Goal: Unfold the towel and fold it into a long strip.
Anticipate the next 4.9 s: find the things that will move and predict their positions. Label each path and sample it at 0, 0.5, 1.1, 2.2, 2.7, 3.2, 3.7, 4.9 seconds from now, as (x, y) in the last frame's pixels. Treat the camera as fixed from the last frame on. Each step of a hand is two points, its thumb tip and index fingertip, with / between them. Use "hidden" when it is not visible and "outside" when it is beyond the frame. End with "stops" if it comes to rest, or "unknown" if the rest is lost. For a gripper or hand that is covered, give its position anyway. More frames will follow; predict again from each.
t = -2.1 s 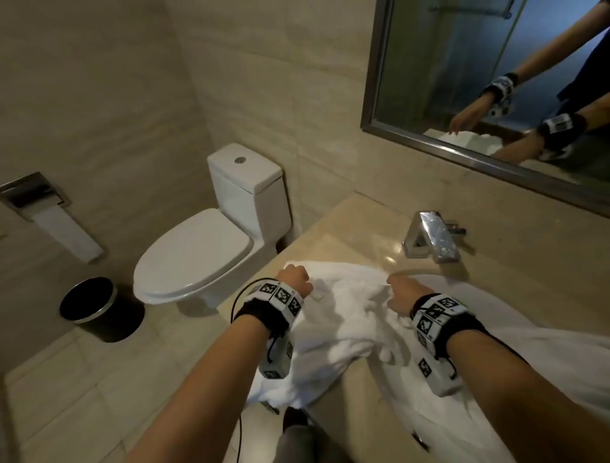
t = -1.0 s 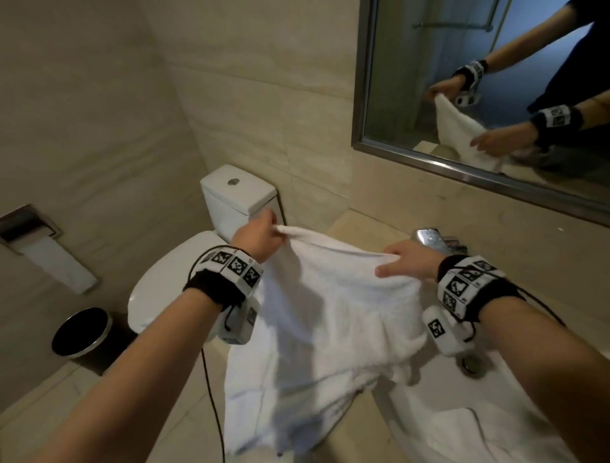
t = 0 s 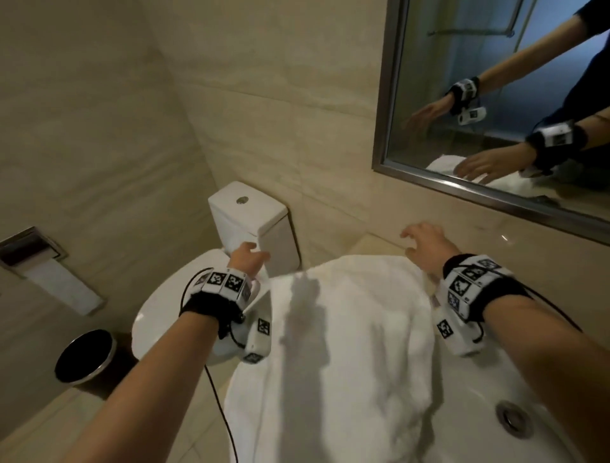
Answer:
white towel with red emblem: (338, 358) (338, 358) (330, 342) (337, 330) (343, 328) (347, 355) (335, 352) (340, 407)
left hand: (267, 256)/(254, 247) (277, 373)/(272, 361) (265, 462)/outside outside/(292, 460) outside/(328, 448) outside/(282, 449) outside outside
right hand: (411, 251)/(401, 238) (405, 380)/(398, 385) outside/(341, 459) outside/(382, 437) outside (424, 432)/(410, 436) outside outside

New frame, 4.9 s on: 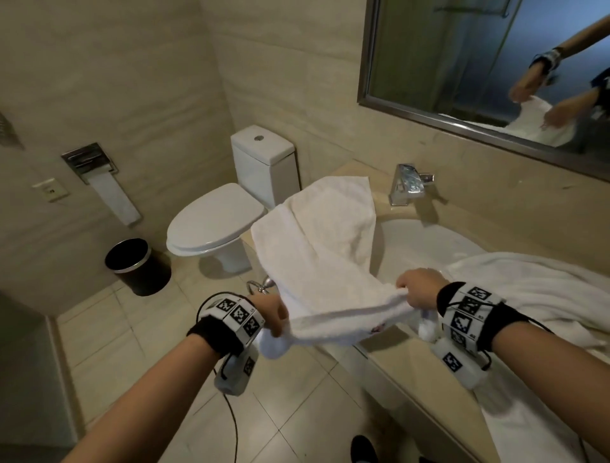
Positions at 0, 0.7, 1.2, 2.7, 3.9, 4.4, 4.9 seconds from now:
white towel with red emblem: (319, 263) (315, 292) (311, 275) (334, 267) (334, 260) (352, 268) (352, 274)
left hand: (273, 334)/(278, 331) (216, 389)/(236, 384) (213, 345)/(219, 349) (347, 330)/(342, 332) (353, 313)/(363, 317) (357, 287)/(360, 288) (370, 303)/(374, 293)
right hand: (411, 292)/(400, 293) (432, 353)/(437, 357) (408, 312)/(397, 316) (388, 367)/(395, 358) (364, 357)/(372, 344) (422, 385)/(429, 394) (417, 334)/(422, 329)

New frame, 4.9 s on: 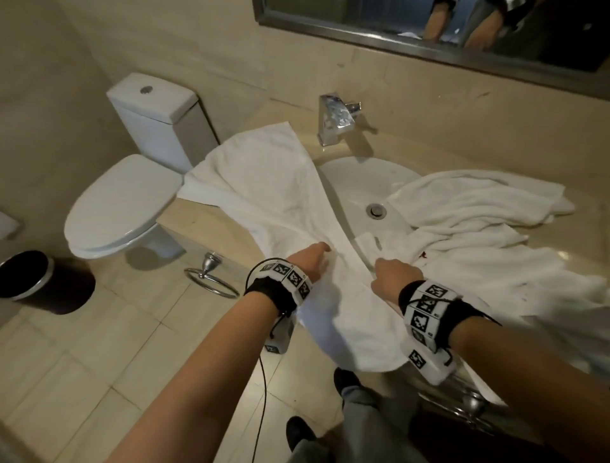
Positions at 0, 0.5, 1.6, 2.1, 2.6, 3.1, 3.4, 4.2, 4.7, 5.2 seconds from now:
white towel with red emblem: (300, 234) (288, 236) (277, 188) (275, 177) (270, 175) (290, 208) (290, 205) stops
left hand: (325, 260)/(326, 247) (245, 224)/(255, 210) (182, 184)/(184, 189) (172, 150)/(177, 152) (233, 81)/(240, 83) (238, 139)/(234, 141) (239, 137)/(239, 136) (242, 135)/(234, 141) (239, 147)/(232, 145) (234, 140)/(220, 132)
right hand: (377, 278)/(380, 271) (302, 231)/(307, 227) (211, 198)/(201, 181) (216, 175)/(206, 165) (275, 127)/(268, 125) (309, 160)/(314, 165) (308, 157)/(315, 164) (304, 132)/(307, 140) (302, 161)/(307, 158) (310, 182)/(311, 184)

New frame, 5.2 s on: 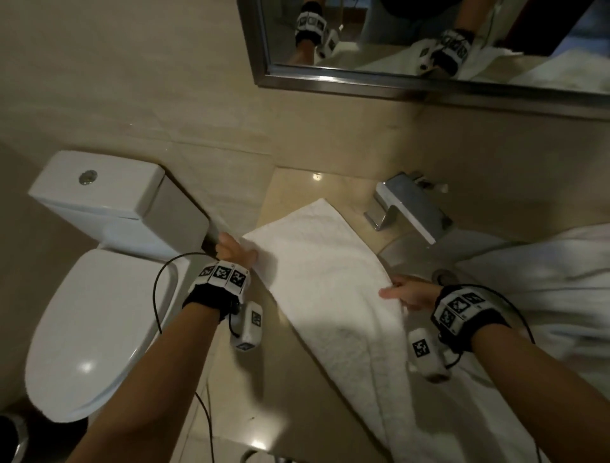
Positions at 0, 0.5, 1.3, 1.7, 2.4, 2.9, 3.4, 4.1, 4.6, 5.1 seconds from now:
white towel with red emblem: (362, 334) (374, 349) (412, 389) (428, 397) (422, 415) (443, 436) outside outside (437, 410) (384, 352)
left hand: (253, 252)/(228, 241) (341, 316)/(332, 276) (379, 415)/(374, 373) (359, 425)/(364, 377) (420, 459)/outside outside outside outside (372, 383)/(344, 353) (301, 297)/(289, 274)
right hand: (380, 293)/(381, 292) (417, 325)/(417, 321) (474, 434)/(490, 432) (538, 437)/(544, 446) outside/(527, 442) outside outside outside/(570, 422) (442, 355)/(428, 326) (367, 268)/(359, 245)

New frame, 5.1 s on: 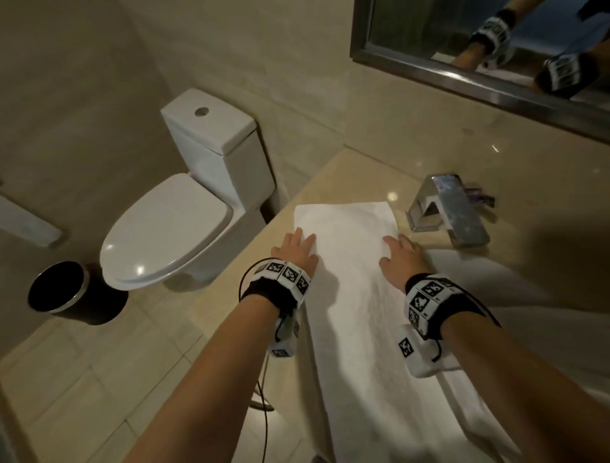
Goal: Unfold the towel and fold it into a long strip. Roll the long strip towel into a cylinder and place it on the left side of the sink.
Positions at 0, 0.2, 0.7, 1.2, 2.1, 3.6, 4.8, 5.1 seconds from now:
white towel with red emblem: (367, 339) (358, 330) (341, 296) (335, 299) (341, 364) (369, 412) (371, 440) (373, 448)
left hand: (313, 254)/(312, 233) (313, 248)/(310, 222) (295, 202)/(293, 185) (295, 203)/(288, 181) (291, 412)/(263, 381) outside/(337, 441) outside outside
right hand: (385, 257)/(387, 236) (377, 241)/(379, 220) (353, 197)/(359, 181) (358, 191)/(361, 177) (395, 417)/(403, 425) (465, 438)/(460, 447) outside outside

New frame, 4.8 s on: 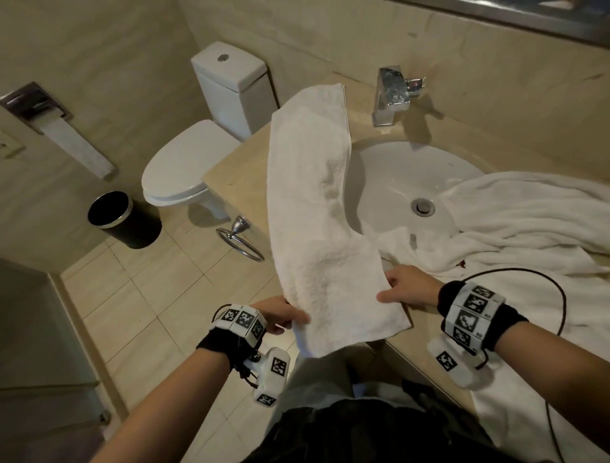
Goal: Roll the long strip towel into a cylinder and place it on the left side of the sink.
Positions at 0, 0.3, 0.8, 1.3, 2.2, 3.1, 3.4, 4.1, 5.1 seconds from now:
white towel with red emblem: (313, 224) (314, 229) (311, 220) (312, 223) (348, 235) (347, 223) (347, 220) (344, 216) (342, 212)
left hand: (308, 323)/(307, 317) (303, 333)/(303, 331) (305, 335)/(303, 320) (298, 337)/(296, 321) (365, 387)/(366, 352) (353, 326)/(347, 344) (351, 325)/(344, 331) (349, 351)/(351, 331) (342, 305)/(329, 306)
right hand: (375, 299)/(377, 296) (384, 312)/(407, 313) (361, 354)/(348, 323) (400, 314)/(387, 311) (457, 327)/(442, 323) (479, 328)/(448, 314) (472, 349)/(452, 334) (437, 303)/(426, 299) (429, 283)/(431, 276)

